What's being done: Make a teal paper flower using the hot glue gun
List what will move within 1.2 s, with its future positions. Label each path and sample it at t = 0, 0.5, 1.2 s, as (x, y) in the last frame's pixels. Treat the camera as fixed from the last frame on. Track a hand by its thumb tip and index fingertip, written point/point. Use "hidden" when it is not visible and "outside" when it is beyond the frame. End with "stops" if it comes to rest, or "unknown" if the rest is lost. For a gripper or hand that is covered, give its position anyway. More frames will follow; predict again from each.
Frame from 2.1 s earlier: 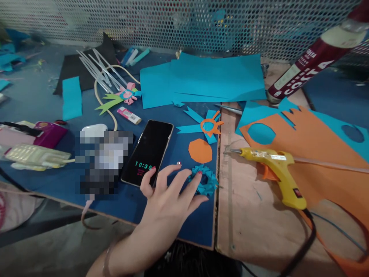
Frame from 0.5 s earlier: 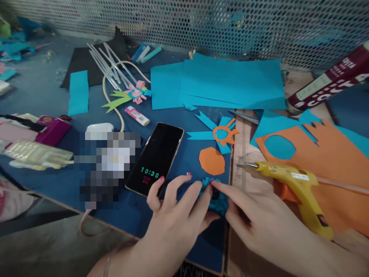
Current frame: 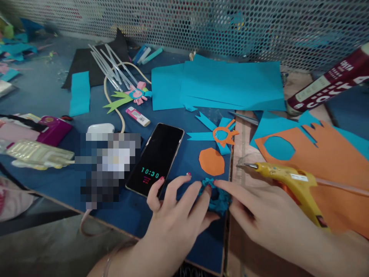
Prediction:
right hand: (237, 193)/(216, 184) (235, 198)/(215, 184) (248, 198)/(224, 183)

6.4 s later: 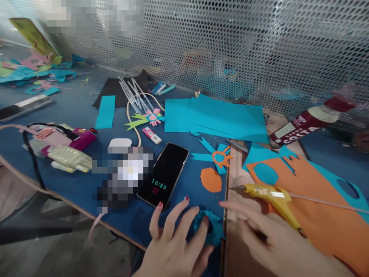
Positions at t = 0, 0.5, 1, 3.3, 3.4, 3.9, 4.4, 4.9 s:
left hand: (211, 239)/(208, 221) (210, 239)/(209, 219) (210, 240)/(208, 219) (214, 250)/(213, 228) (213, 249)/(212, 225) stops
right hand: (240, 219)/(225, 205) (230, 218)/(211, 211) (229, 225)/(212, 215) (261, 230)/(251, 228) (229, 233)/(231, 235) (224, 222)/(220, 227) (225, 227)/(221, 235) (237, 228)/(240, 242)

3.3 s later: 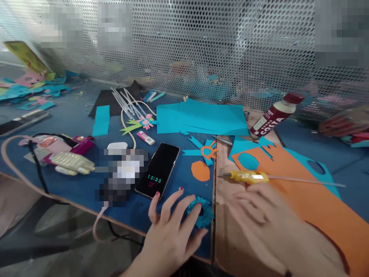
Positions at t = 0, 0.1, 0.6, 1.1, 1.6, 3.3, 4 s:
left hand: (204, 225)/(202, 207) (203, 224)/(201, 205) (203, 225)/(200, 205) (204, 225)/(200, 203) (203, 226)/(200, 205) (201, 224)/(200, 205) (201, 217)/(195, 200)
right hand: (238, 200)/(233, 202) (214, 208)/(218, 210) (210, 201)/(209, 206) (211, 205)/(210, 214) (219, 201)/(223, 213) (211, 199)/(200, 202) (214, 204)/(199, 201)

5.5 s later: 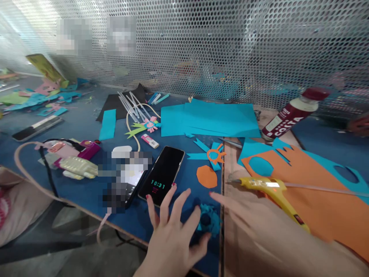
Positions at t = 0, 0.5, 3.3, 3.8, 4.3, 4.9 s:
teal paper flower ring: (206, 220) (205, 223) (208, 231) (208, 227) (207, 228) (203, 222)
yellow hot glue gun: (273, 189) (273, 189) (273, 189) (274, 192) (277, 197) (277, 197)
left hand: (210, 229)/(202, 210) (206, 230)/(201, 210) (198, 239)/(203, 236) (203, 239)/(207, 234) (197, 237)/(202, 234) (184, 242)/(202, 235)

